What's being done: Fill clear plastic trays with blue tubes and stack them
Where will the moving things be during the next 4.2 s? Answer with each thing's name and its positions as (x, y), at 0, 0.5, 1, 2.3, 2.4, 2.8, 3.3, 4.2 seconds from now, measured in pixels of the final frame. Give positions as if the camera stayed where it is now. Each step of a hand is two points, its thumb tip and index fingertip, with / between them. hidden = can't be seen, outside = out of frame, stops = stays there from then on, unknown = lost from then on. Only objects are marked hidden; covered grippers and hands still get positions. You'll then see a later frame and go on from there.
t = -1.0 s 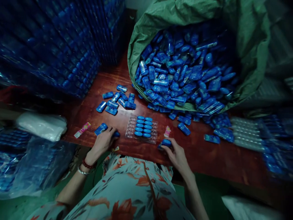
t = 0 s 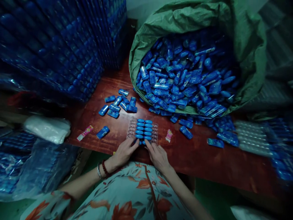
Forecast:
blue tube: (103, 132) (106, 128) (103, 130) (133, 117) (134, 118) stops
blue tube: (186, 132) (186, 132) (180, 131) (157, 123) stops
blue tube: (132, 109) (132, 109) (132, 109) (132, 109) (132, 109) (132, 109) (132, 109) (126, 123)
left hand: (134, 146)/(141, 141) (112, 134)/(110, 126) (106, 131)/(105, 126) (131, 118)/(134, 117) (132, 119)/(135, 120) (132, 120)/(135, 123) (128, 111)/(129, 107) (124, 126)/(126, 123)
right hand: (151, 147)/(144, 139) (180, 139)/(178, 133) (179, 132)/(182, 127) (163, 126)/(155, 120) (164, 126)/(155, 120) (162, 127)/(153, 120) (173, 121)/(174, 115) (170, 120)/(172, 112)

